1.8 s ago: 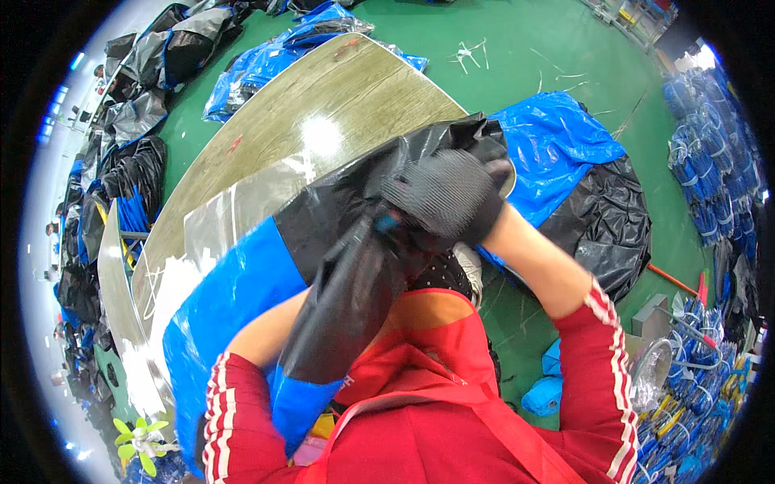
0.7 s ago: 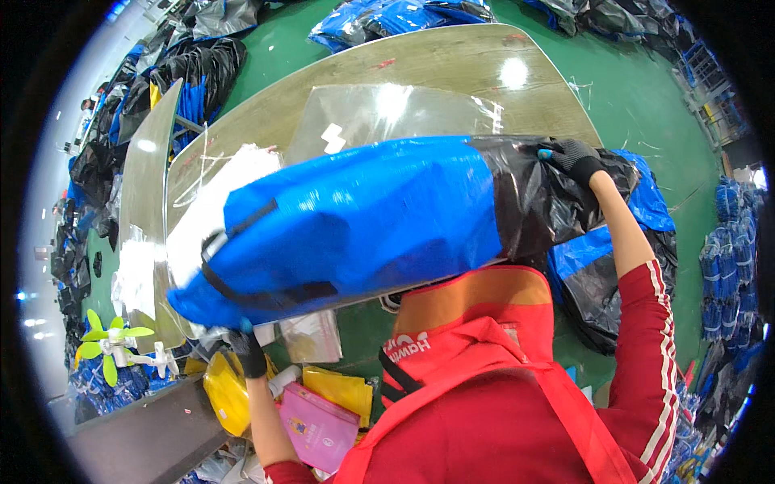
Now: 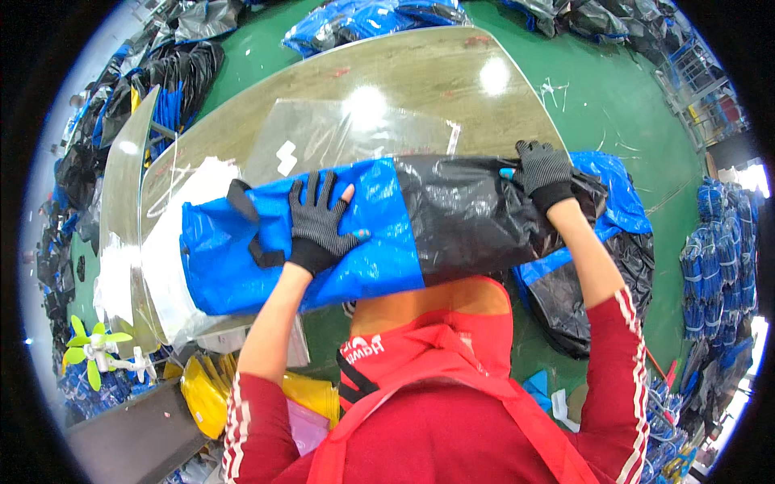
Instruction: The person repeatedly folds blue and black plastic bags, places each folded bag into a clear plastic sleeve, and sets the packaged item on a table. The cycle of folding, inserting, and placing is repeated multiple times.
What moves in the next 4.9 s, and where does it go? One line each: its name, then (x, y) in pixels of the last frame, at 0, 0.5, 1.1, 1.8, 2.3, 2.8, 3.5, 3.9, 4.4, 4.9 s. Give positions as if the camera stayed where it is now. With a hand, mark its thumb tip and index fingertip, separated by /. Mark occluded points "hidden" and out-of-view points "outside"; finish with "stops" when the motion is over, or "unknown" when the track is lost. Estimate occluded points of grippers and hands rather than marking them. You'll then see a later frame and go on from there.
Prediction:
blue and black plastic bag: (387, 227) (389, 226) (414, 221) (361, 240) (334, 247) (347, 235) (418, 221) (421, 222) (437, 230) (519, 225)
clear plastic sleeve: (357, 136) (357, 136) (357, 136) (357, 136) (357, 136) (357, 136) (357, 136) (357, 136) (357, 136) (365, 204)
left hand: (361, 232)/(344, 185) (253, 217)/(245, 202) (482, 252)/(474, 187) (405, 308)/(427, 281) (362, 231)/(362, 195) (213, 256)/(212, 248) (433, 170)/(418, 155) (462, 183)/(458, 147) (428, 156)/(424, 140) (424, 224)/(404, 197)
right hand: (501, 166)/(512, 149) (462, 200)/(462, 164) (581, 216)/(588, 208) (387, 279)/(384, 205) (364, 237)/(373, 190) (285, 237)/(288, 192) (361, 270)/(358, 245) (399, 329)/(389, 294) (497, 249)/(505, 220) (565, 257)/(560, 239)

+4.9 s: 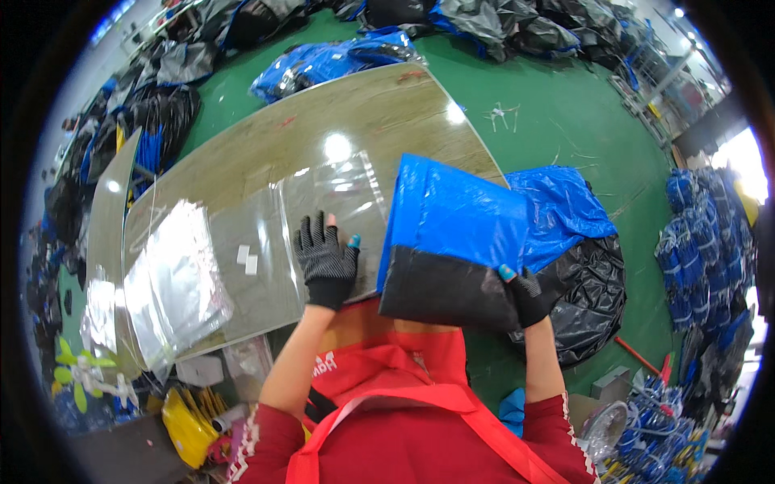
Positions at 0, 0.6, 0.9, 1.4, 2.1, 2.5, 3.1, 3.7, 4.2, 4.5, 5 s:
blue and black plastic bag: (454, 242) (459, 267) (450, 273) (456, 265) (411, 279) (327, 332) (325, 324) (322, 333) (327, 345) (334, 346) (354, 342)
clear plastic sleeve: (309, 236) (318, 226) (320, 229) (321, 226) (311, 220) (298, 219) (317, 212) (319, 234) (318, 250) (323, 260) (354, 279)
clear plastic sleeve: (285, 248) (274, 224) (271, 226) (263, 226) stops
left hand: (361, 250)/(342, 227) (338, 256)/(334, 250) (335, 254)/(332, 245) (336, 254)/(332, 246) (316, 239)/(319, 238) (286, 284)/(284, 275) (254, 269)/(253, 260) (264, 288)/(267, 274) (273, 322)/(273, 310) (305, 373)/(294, 339) (287, 316)/(289, 302)
right hand: (502, 266)/(501, 251) (508, 259)/(509, 225) (509, 260)/(509, 224) (507, 251)/(504, 230) (453, 272)/(461, 244) (370, 238)/(371, 246) (371, 262)/(390, 262) (397, 300)/(395, 286) (396, 314)/(395, 308) (385, 348)/(392, 317) (416, 358)/(422, 348)

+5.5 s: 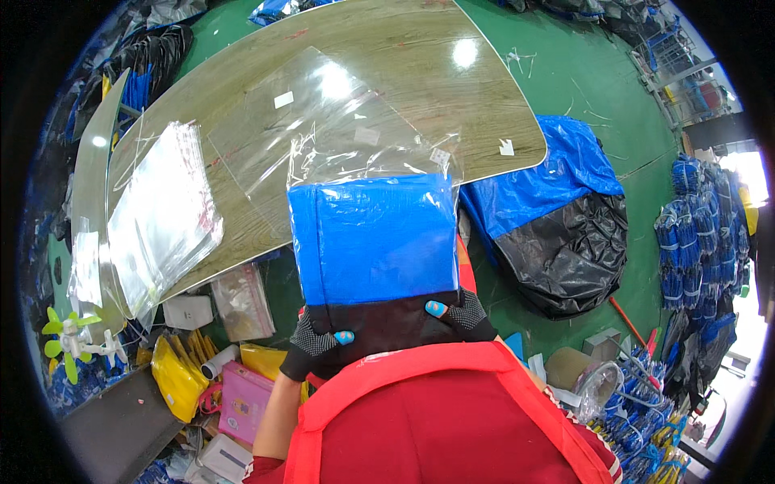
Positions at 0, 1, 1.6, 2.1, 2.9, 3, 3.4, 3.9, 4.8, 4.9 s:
blue and black plastic bag: (378, 264) (364, 273) (357, 271) (364, 266) (320, 152) (349, 96) (333, 96) (303, 40) (365, 241) (366, 240)
clear plastic sleeve: (375, 218) (360, 236) (353, 246) (363, 260) (320, 148) (347, 101) (331, 101) (296, 12) (357, 210) (356, 210)
left hand: (338, 331)/(323, 291) (305, 311)/(304, 274) (295, 293)/(296, 264) (328, 318)/(321, 285) (263, 195)/(231, 107) (265, 163)/(219, 87) (179, 128)/(209, 85) (97, 59)/(115, 41) (257, 122)/(274, 125) (262, 128)/(274, 124)
right hand: (428, 318)/(428, 290) (434, 333)/(426, 297) (421, 294)/(417, 239) (427, 318)/(426, 272) (414, 205)/(422, 87) (481, 143)/(569, 40) (475, 55)/(484, 46) outside (279, 115)/(283, 112) (278, 119)/(286, 113)

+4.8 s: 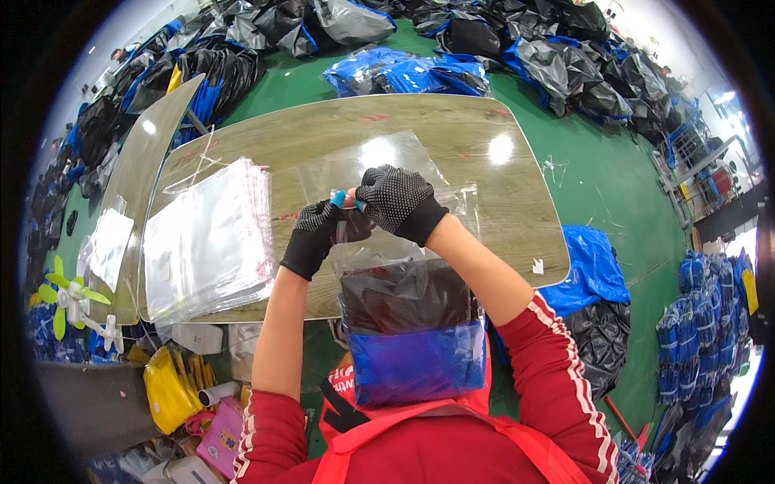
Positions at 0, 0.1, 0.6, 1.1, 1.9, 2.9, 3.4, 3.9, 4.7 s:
blue and black plastic bag: (412, 330) (412, 329) (408, 324) (405, 324) (451, 68) hidden hidden hidden hidden
clear plastic sleeve: (409, 302) (409, 301) (404, 295) (403, 321) (449, 68) hidden hidden hidden hidden
blue and black plastic bag: (587, 309) (587, 309) (587, 309) (587, 309) (566, 313) (434, 247) (405, 245) (391, 235) (403, 237)
left hand: (342, 201)/(353, 206) (346, 208)/(354, 207) (319, 200)/(330, 202) (294, 286)/(304, 276) (337, 139)/(338, 141) (233, 164)/(229, 150) (211, 179)/(202, 174) (386, 214)/(385, 178) (462, 256)/(459, 218)
right hand: (366, 204)/(368, 201) (361, 205)/(367, 200) (506, 171)/(499, 174) (497, 292)/(484, 269) (489, 288)/(492, 284) (490, 290)/(500, 262) (519, 211)/(531, 205) (501, 151)/(513, 150) (577, 188)/(591, 182)

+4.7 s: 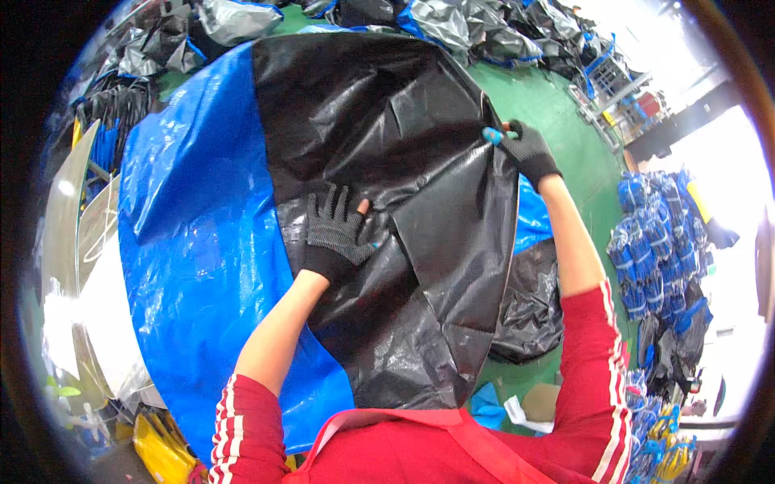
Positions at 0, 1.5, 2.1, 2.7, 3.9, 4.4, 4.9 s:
blue and black plastic bag: (309, 236) (307, 234) (293, 247) (280, 271) (341, 251) (366, 237) (318, 268)
left hand: (375, 239)/(362, 200) (404, 201)/(403, 181) (333, 285)/(330, 255) (192, 360)/(176, 347) (365, 240)/(372, 209) (406, 249)/(425, 219) (297, 302)/(312, 272)
right hand: (486, 137)/(502, 128) (406, 149)/(385, 123) (418, 256)/(392, 248) (444, 287)/(426, 281) (462, 189)/(465, 164) (448, 251)/(453, 242) (386, 188)/(395, 181)

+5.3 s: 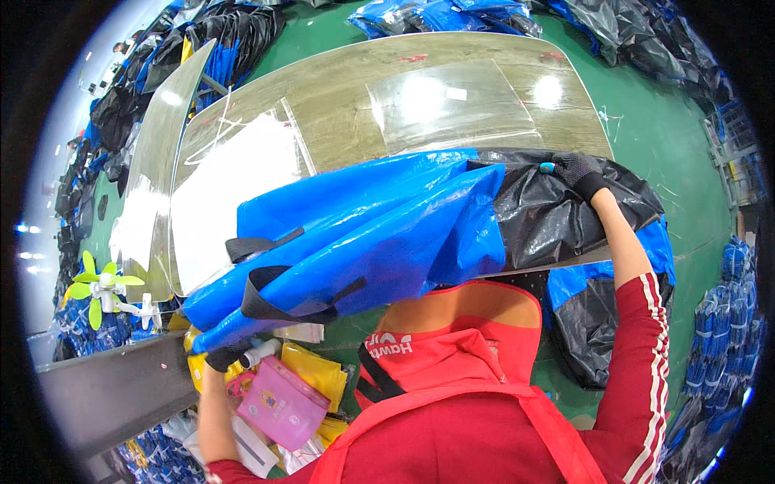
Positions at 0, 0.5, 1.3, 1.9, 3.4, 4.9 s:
blue and black plastic bag: (424, 230) (451, 225) (460, 214) (386, 219) (374, 214) (443, 199)
left hand: (244, 315)/(241, 302) (257, 239)/(234, 224) (526, 244)/(523, 181) (439, 301)/(463, 275) (235, 233)/(243, 225) (487, 185)/(500, 152)
right hand: (541, 164)/(551, 161) (536, 172)/(552, 170) (625, 219)/(631, 214) (410, 266)/(403, 212) (341, 198)/(343, 167) (459, 253)/(460, 225)

